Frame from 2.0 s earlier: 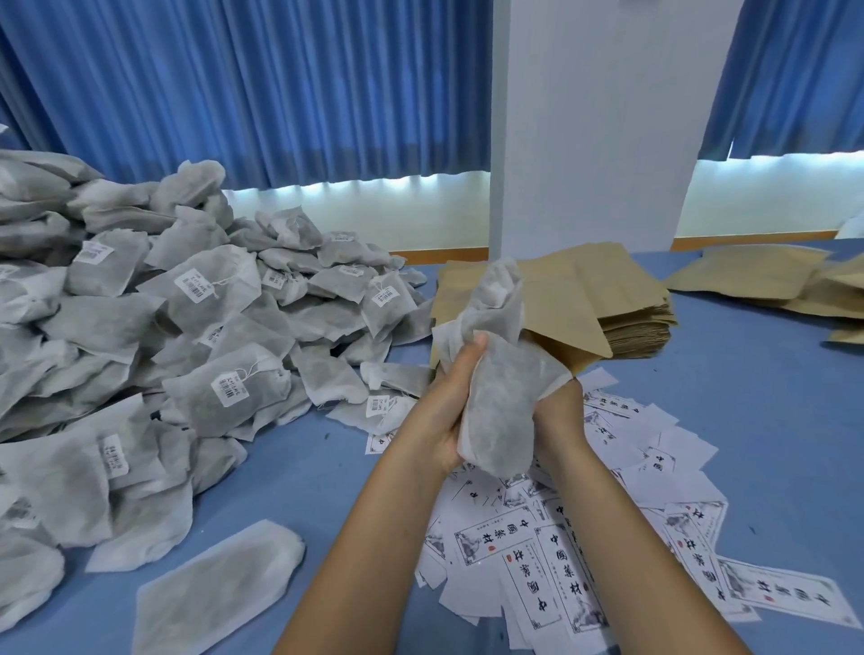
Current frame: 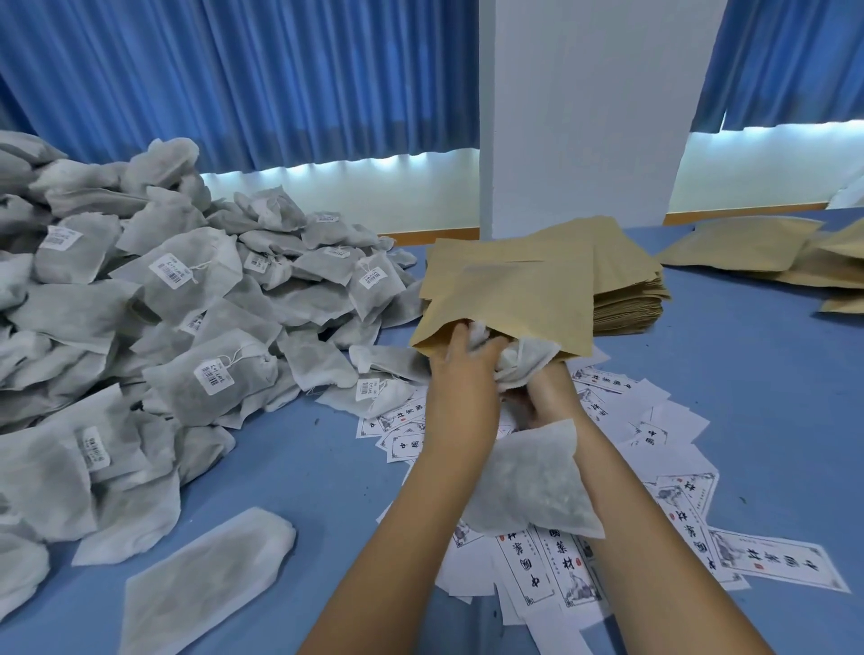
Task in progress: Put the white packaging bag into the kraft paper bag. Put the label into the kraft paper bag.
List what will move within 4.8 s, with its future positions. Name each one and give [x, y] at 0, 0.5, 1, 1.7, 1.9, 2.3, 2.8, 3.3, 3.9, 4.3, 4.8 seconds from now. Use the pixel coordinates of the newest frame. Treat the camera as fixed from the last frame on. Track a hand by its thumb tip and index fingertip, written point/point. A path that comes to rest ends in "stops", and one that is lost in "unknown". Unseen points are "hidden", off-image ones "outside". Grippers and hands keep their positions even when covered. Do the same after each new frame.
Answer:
kraft paper bag with window: hidden [489, 291] [510, 300] [517, 282] [520, 275] [513, 290] [514, 295] [514, 292] [495, 287] [504, 290] [509, 291]
white sachet: [536, 482] [536, 482] [537, 518] [563, 333] [566, 332] [529, 321] [501, 319] [501, 319] hidden hidden hidden
white sachet: [391, 362] [391, 362] [391, 362] [391, 362] [391, 362] [391, 362] [406, 362] [533, 379] [523, 329] [517, 302] [523, 303]

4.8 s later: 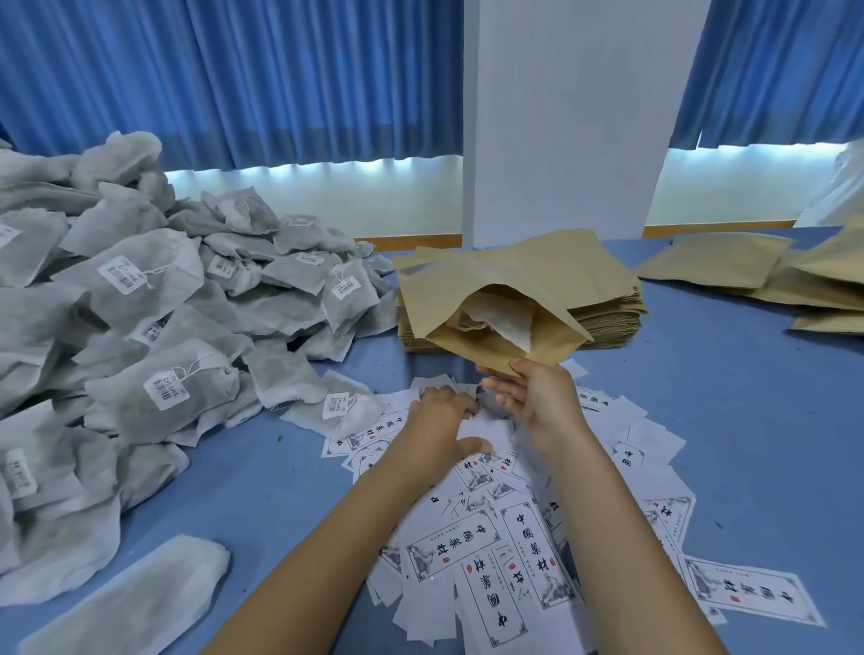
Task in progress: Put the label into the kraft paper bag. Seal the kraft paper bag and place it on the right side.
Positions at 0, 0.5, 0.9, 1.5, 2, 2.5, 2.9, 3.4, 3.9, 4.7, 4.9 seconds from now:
kraft paper bag with window: [486, 304] [487, 299] [489, 298] [483, 295] [481, 300] [474, 312] [463, 316] [459, 318] [463, 318] [482, 320] [484, 320]
printed paper label: [483, 432] [527, 358] [506, 344] hidden hidden hidden hidden hidden hidden hidden hidden
left hand: [493, 442]/[477, 402] [490, 351]/[502, 339] [460, 367]/[477, 357] [471, 330]/[475, 315] [470, 363]/[482, 343] [443, 345]/[448, 354] [429, 356]/[425, 359] [428, 362]/[423, 360] [435, 365]/[433, 364] [452, 376]/[453, 385] [457, 380]/[458, 383]
right hand: [511, 363]/[491, 360] [510, 364]/[496, 356] [508, 371]/[500, 363] [496, 367]/[498, 364] [496, 332]/[473, 340] [510, 352]/[503, 345] [534, 353]/[534, 366] [509, 356]/[518, 364] [489, 363]/[498, 362] [456, 376]/[458, 387] [458, 383]/[464, 387]

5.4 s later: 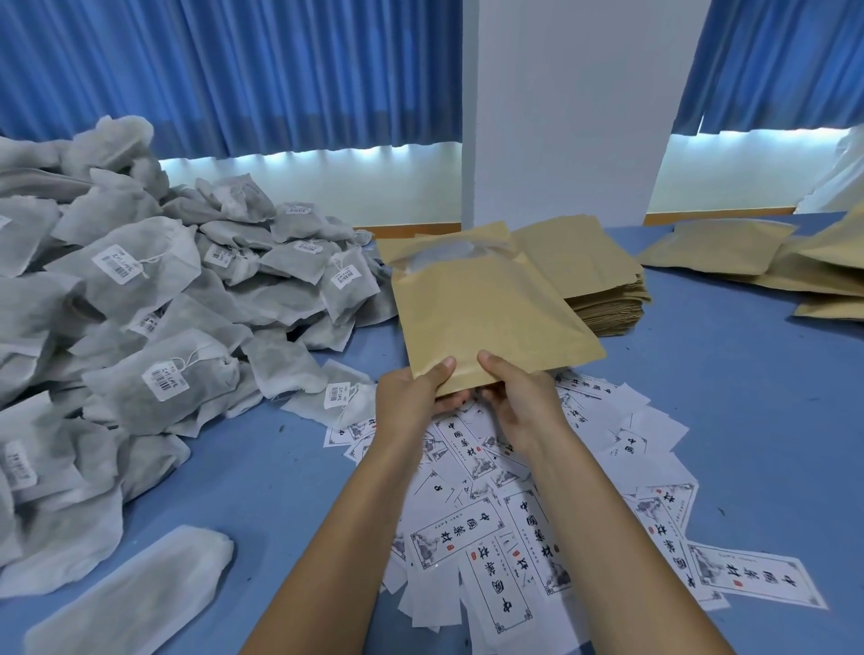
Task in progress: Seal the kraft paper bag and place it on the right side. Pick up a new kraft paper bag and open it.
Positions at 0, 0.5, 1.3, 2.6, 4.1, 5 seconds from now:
kraft paper bag with window: [486, 307] [475, 306] [472, 307] [448, 297] [769, 233] [769, 233]
plain kraft paper bag: [574, 255] [574, 255] [574, 255] [574, 255] [518, 266] [454, 289]
left hand: [451, 362]/[449, 369] [432, 357]/[432, 364] [450, 364]/[444, 359] [404, 353]/[405, 333] [581, 311]/[592, 293] [454, 367]/[460, 357]
right hand: [478, 358]/[486, 355] [502, 347]/[513, 343] [460, 367]/[467, 366] [532, 338]/[514, 331] [665, 326]/[646, 323] [477, 360]/[469, 349]

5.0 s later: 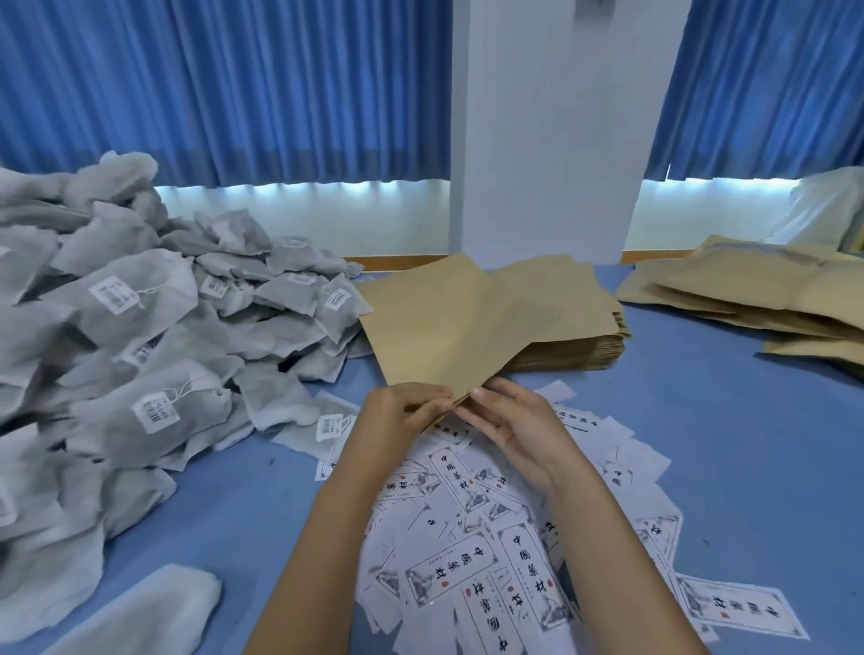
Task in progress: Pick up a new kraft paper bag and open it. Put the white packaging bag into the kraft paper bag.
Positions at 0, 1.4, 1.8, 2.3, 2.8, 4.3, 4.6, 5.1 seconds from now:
plain kraft paper bag: [448, 324] [465, 342] [481, 303] [504, 285] [500, 297] [493, 303] [474, 306] [474, 310]
white sachet with barcode tag: [290, 292] [290, 292] [290, 292] [294, 295] [328, 300] [457, 361] [454, 376] [463, 351]
white sachet with barcode tag: [340, 307] [340, 307] [340, 307] [340, 307] [368, 320] [354, 328] stops
left hand: [448, 400]/[453, 390] [435, 417]/[439, 366] [401, 380]/[418, 293] [376, 314]/[344, 278] [369, 336]/[348, 311] [448, 339]/[456, 345] [461, 313]/[456, 300] [484, 345]/[476, 355]
right hand: [469, 393]/[462, 382] [489, 407]/[469, 393] [540, 395]/[515, 384] [522, 355]/[509, 332] [514, 355]/[501, 342] [493, 368]/[481, 373] [465, 377]/[456, 367] [494, 381]/[492, 368]

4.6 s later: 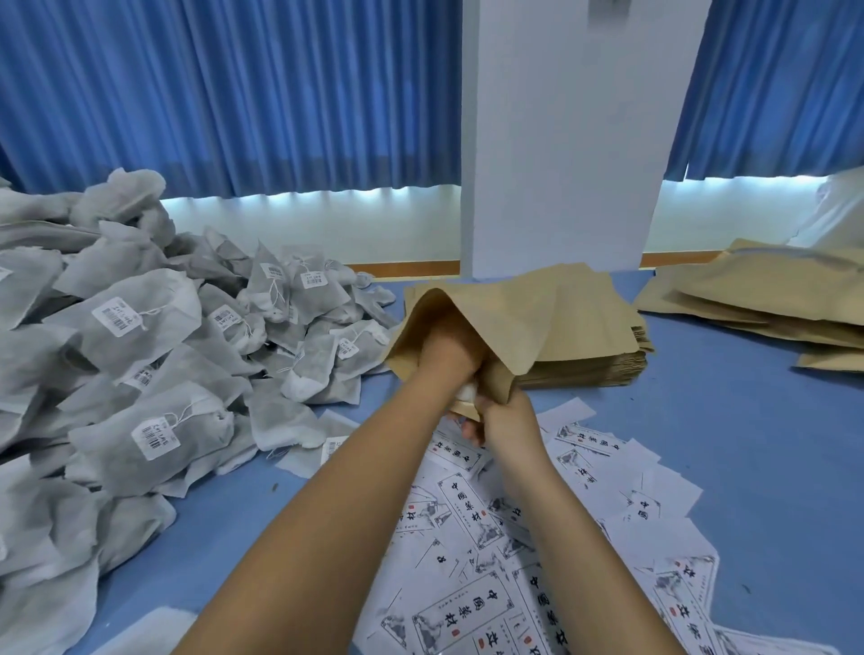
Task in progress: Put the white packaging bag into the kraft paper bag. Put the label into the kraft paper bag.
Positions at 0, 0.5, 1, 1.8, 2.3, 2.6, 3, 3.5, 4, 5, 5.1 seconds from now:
plain kraft paper bag: [486, 324] [487, 329] [493, 331] [495, 331] [494, 328] [482, 330] [492, 334] [494, 334] [496, 326] [520, 334] [513, 338]
white sachet with barcode tag: [466, 393] [474, 368] [483, 340] [486, 341] hidden hidden hidden hidden hidden hidden hidden
white sachet with barcode tag: [359, 348] [359, 348] [355, 347] [332, 361] [502, 386] [497, 362] [490, 335] [493, 334] hidden hidden hidden
printed paper label: [456, 450] [456, 450] [456, 450] [456, 450] hidden hidden hidden [449, 451] [515, 374] [507, 361] [503, 365]
left hand: [472, 329]/[467, 315] [497, 365]/[489, 375] [352, 395]/[329, 363] [329, 373]/[290, 361] [489, 415]/[514, 369] [473, 343]/[468, 325] [471, 400]/[483, 416] [456, 455]/[453, 428] [497, 364]/[503, 366] [478, 332]/[518, 292] [478, 344]/[510, 301]
right hand: [477, 398]/[467, 388] [508, 402]/[506, 390] [510, 388]/[497, 380] [516, 388]/[503, 381] [487, 397]/[476, 386] [479, 407]/[469, 412] [513, 395]/[501, 388] [515, 391]/[503, 389] [513, 397]/[495, 378] [512, 403]/[505, 398] [510, 407]/[508, 401]

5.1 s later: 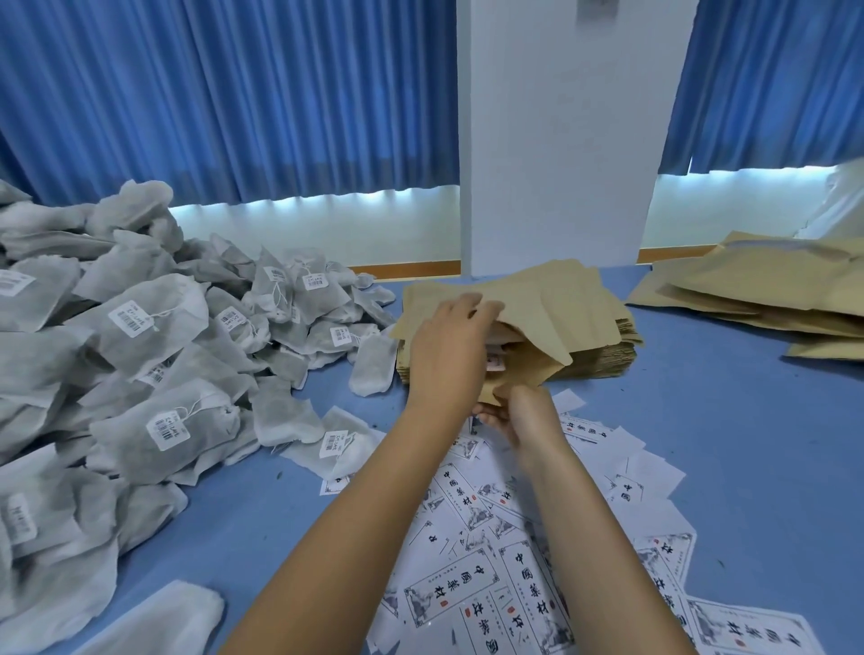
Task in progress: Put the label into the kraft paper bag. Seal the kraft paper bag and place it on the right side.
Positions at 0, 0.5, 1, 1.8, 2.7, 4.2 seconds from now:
plain kraft paper bag: [499, 331] [473, 335] [466, 335] [475, 349] [482, 350] [493, 356]
printed paper label: [494, 358] [479, 360] [462, 363] hidden hidden hidden
left hand: [466, 337]/[496, 295] [476, 398]/[501, 375] [458, 391]/[490, 403] [429, 394]/[448, 407] [435, 396]/[456, 411] [450, 402]/[450, 408]
right hand: [499, 397]/[497, 391] [475, 386]/[472, 395] [508, 355]/[485, 368] [557, 394]/[556, 400] [535, 392]/[538, 399] [488, 407]/[499, 397]

